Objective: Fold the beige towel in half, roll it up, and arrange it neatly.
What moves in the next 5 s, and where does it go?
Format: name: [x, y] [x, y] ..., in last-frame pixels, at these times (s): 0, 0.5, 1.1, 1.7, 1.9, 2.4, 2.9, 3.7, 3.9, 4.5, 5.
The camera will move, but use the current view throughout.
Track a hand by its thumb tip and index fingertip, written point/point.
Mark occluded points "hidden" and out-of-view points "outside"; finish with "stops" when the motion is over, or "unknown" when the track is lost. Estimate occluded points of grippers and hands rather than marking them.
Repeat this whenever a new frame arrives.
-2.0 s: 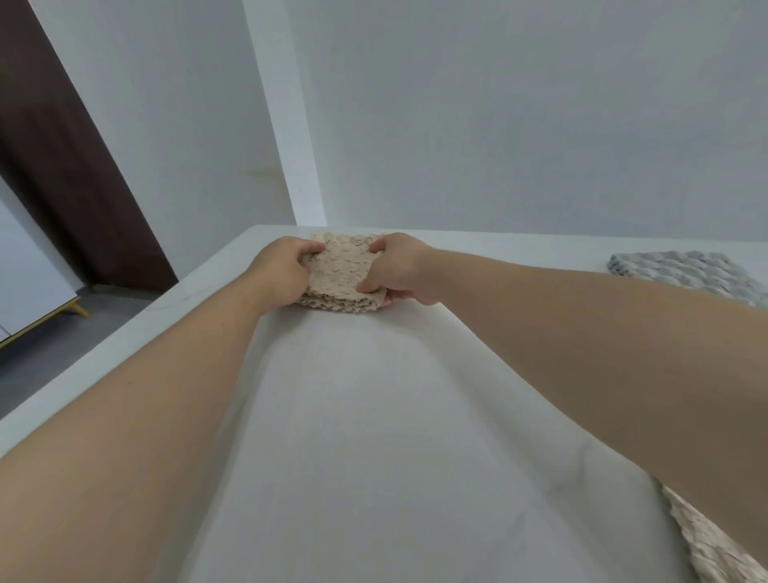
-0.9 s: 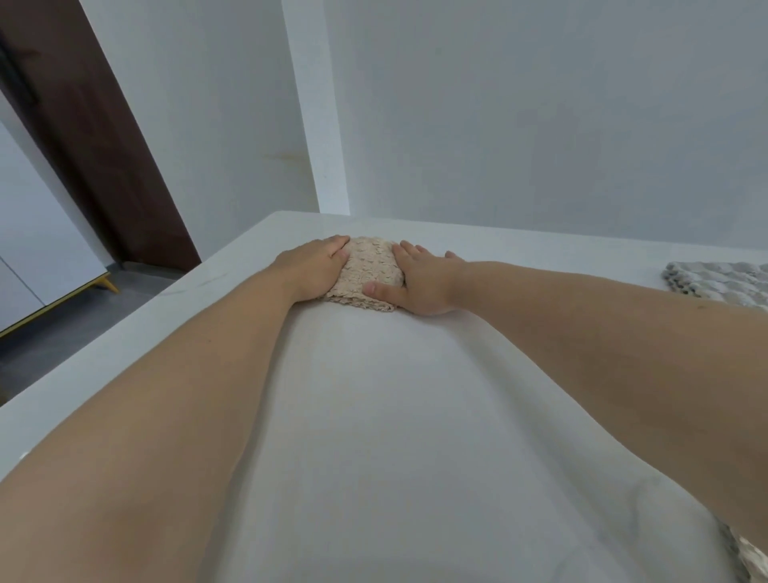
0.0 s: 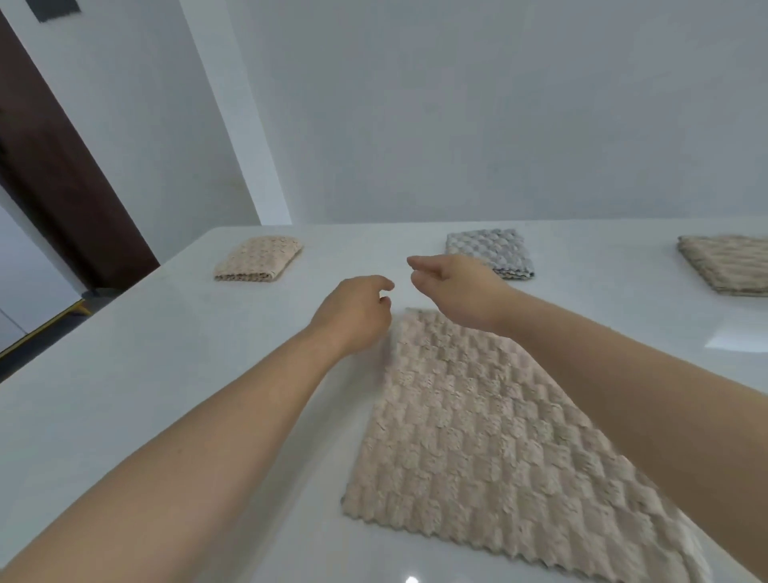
beige textured towel: [498, 439] [498, 439] [498, 439] [486, 440] [488, 441] [500, 430] [527, 475] [513, 432] [508, 425] [507, 434] [505, 441]
left hand: [381, 292]/[389, 277] [447, 335]/[442, 323] [437, 343]/[424, 326] [446, 337]/[447, 329] [438, 344]/[444, 326] [442, 355]/[450, 357] [472, 351]/[440, 374] [466, 368]/[434, 373] [479, 366]/[449, 362] [493, 410]/[441, 418] [498, 405]/[443, 408]
right hand: [418, 270]/[411, 255] [576, 337]/[559, 311] [620, 345]/[614, 343] [611, 339]/[602, 332] [609, 349]/[599, 341] [624, 356]/[604, 348] [566, 366]/[600, 391] [562, 406]/[581, 406] [556, 403]/[564, 385] [587, 399]/[586, 395] [572, 421]/[602, 437]

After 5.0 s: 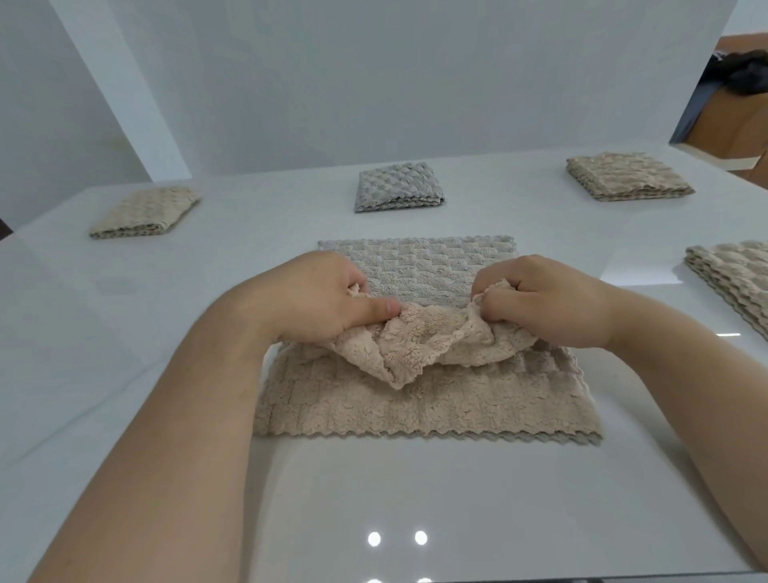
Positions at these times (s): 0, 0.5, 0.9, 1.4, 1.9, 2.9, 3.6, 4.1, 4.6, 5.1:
beige textured towel: [430, 361] [439, 339] [433, 295] [423, 269] [425, 271] [435, 255] [436, 268] stops
left hand: [405, 299]/[355, 317] [404, 252]/[364, 278] [396, 237]/[358, 248] [360, 254]/[355, 229] [340, 258]/[304, 227] [352, 265]/[336, 219] [361, 263]/[337, 231] [342, 293]/[347, 271] [342, 294]/[345, 281] [331, 300]/[342, 288]
right hand: [475, 304]/[503, 316] [484, 268]/[524, 283] [483, 241]/[509, 260] [493, 228]/[495, 235] [515, 221]/[512, 221] [527, 206]/[517, 245] [540, 230]/[530, 223] [556, 257]/[531, 242] [554, 254]/[533, 243] [551, 272]/[541, 269]

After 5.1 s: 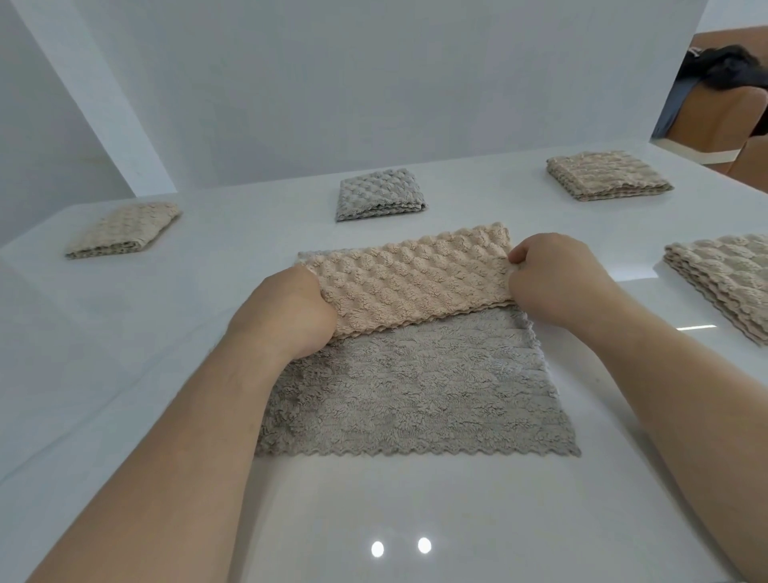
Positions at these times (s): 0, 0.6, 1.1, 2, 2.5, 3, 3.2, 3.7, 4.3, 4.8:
beige textured towel: [416, 281] [416, 280] [412, 274] [409, 282] [401, 284] [399, 266] [397, 261] [396, 245] [447, 188] [443, 211]
left hand: [309, 314]/[320, 300] [349, 260]/[333, 233] [392, 269]/[381, 248] [308, 271]/[316, 280] [299, 261]/[297, 252] [339, 204]/[344, 193] [337, 203]/[343, 182] [339, 181]/[314, 219] [348, 206]/[344, 189] [374, 220]/[391, 208]
right hand: [530, 275]/[521, 273] [486, 239]/[482, 220] [402, 267]/[402, 245] [506, 261]/[508, 255] [495, 253]/[489, 226] [453, 242]/[424, 181] [437, 235]/[429, 211] [436, 216]/[439, 205] [491, 137]/[519, 144] [460, 150]/[498, 142]

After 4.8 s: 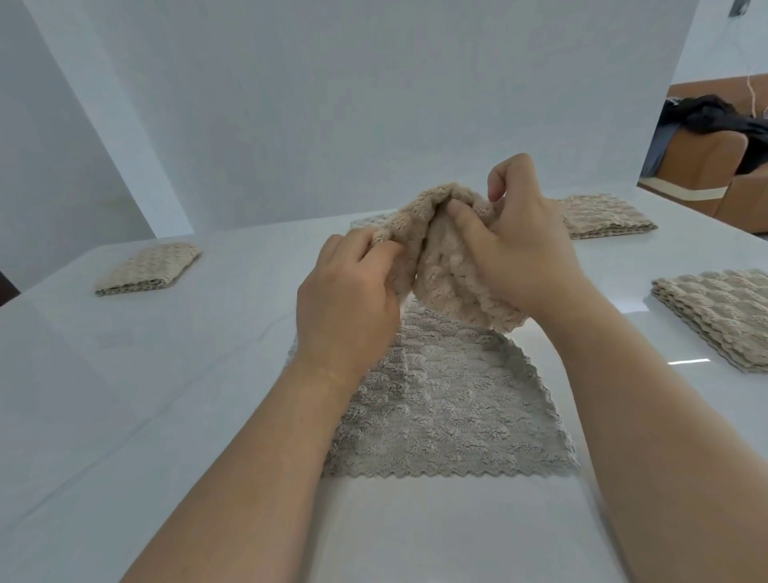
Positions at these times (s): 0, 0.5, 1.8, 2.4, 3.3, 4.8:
beige textured towel: [446, 252] [444, 261] [410, 292] [416, 287] [407, 287] [393, 300]
left hand: [387, 261]/[401, 249] [382, 258]/[400, 250] [377, 250]/[370, 231] [373, 254]/[348, 232] [358, 256]/[353, 241] [354, 253]/[355, 289]
right hand: [459, 202]/[492, 195] [469, 215]/[435, 218] [458, 191]/[492, 246] [459, 195]/[474, 225] [438, 225]/[437, 225] [434, 243]/[441, 272]

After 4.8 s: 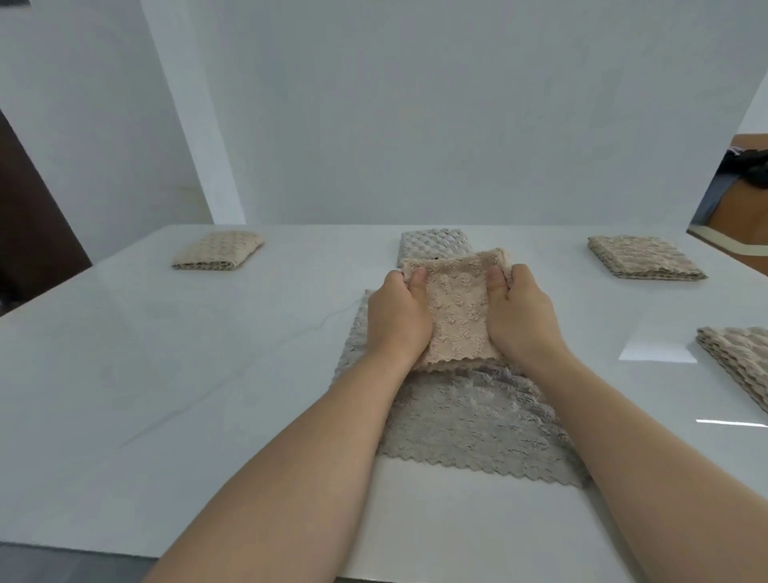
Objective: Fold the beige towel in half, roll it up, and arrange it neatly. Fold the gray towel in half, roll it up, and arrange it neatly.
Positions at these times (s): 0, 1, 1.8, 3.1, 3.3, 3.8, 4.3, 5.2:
beige textured towel: [457, 310] [153, 355] [143, 352] [144, 350] [150, 347] [104, 348] stops
gray textured towel: [462, 403] [462, 403] [462, 403] [462, 403] [462, 403] [462, 403] [462, 403] [451, 382]
left hand: [420, 263]/[417, 296] [98, 311]/[73, 339] [81, 304]/[103, 290] [79, 307]/[103, 302] [83, 312]/[82, 340] [353, 325]/[334, 342] [379, 293]/[366, 279] [378, 311]/[382, 292]
right hand: [495, 265]/[496, 291] [150, 341]/[176, 319] [85, 326]/[133, 293] [76, 362]/[132, 308] [135, 374]/[169, 364] [387, 336]/[382, 328] [527, 305]/[524, 299] [516, 310]/[513, 308]

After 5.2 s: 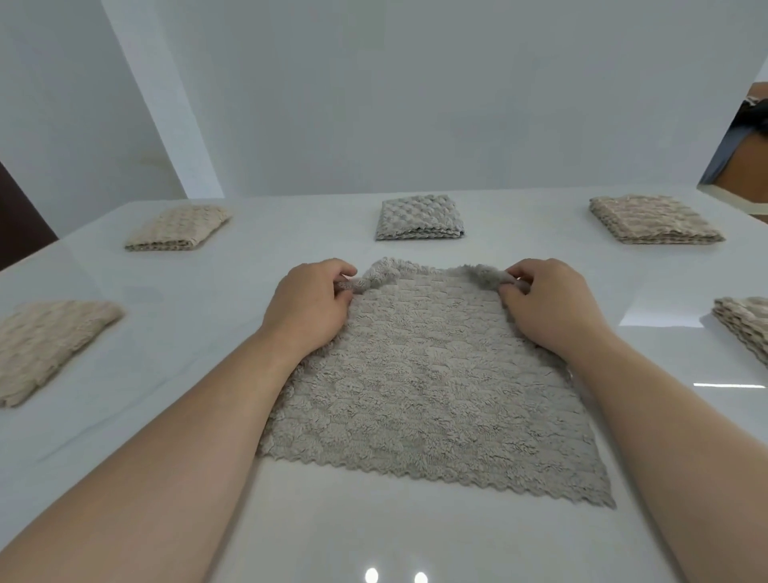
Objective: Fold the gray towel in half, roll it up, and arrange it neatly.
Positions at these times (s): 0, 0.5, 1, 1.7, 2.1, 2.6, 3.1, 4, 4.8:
gray textured towel: [430, 370] [430, 364] [425, 306] [427, 294] [420, 302] [418, 306] [418, 294] [426, 296] [426, 297]
left hand: [348, 291]/[353, 269] [345, 292]/[352, 273] [346, 266]/[349, 261] [370, 289]/[365, 275] [339, 266]/[337, 260] [335, 277]/[335, 271] [341, 283]/[338, 285] [321, 299]/[343, 289] [328, 307]/[343, 299]
right hand: [506, 285]/[503, 282] [524, 273]/[513, 262] [510, 282]/[494, 257] [505, 282]/[490, 270] [505, 272]/[495, 263] [503, 280]/[501, 287] [503, 276]/[503, 284] [536, 291]/[513, 287] [526, 303]/[512, 300]

